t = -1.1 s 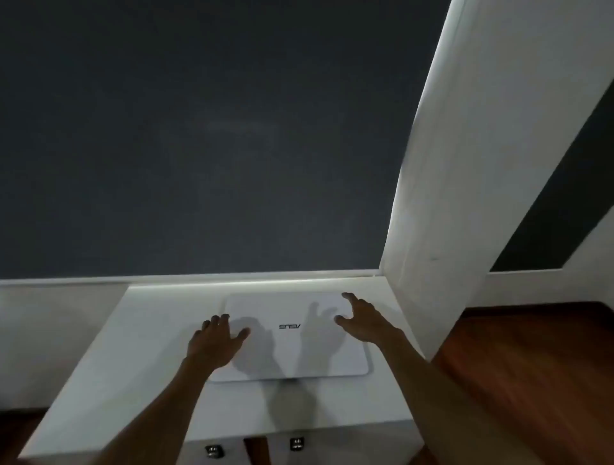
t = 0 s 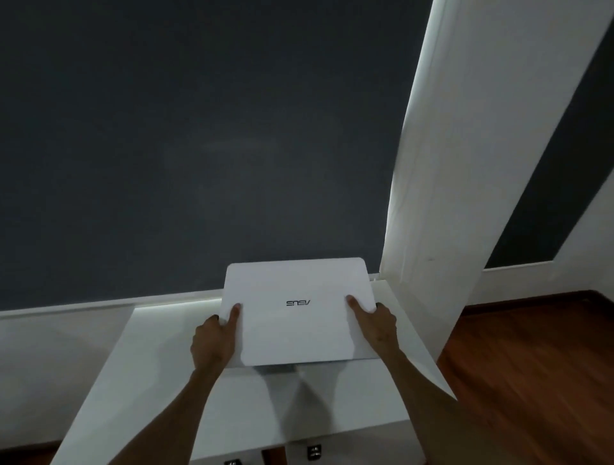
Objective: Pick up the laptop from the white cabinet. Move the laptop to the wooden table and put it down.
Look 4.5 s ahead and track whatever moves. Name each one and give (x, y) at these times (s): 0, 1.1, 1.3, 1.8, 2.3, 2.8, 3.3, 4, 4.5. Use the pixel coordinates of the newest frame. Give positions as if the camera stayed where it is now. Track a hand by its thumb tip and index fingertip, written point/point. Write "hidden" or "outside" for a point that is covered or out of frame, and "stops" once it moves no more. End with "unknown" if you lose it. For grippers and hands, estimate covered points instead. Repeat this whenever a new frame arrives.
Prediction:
white ASUS laptop: (298, 311) outside outside outside outside outside outside outside outside
left hand: (237, 304)/(229, 330) outside outside outside outside outside outside outside outside
right hand: (350, 296)/(365, 309) outside unknown

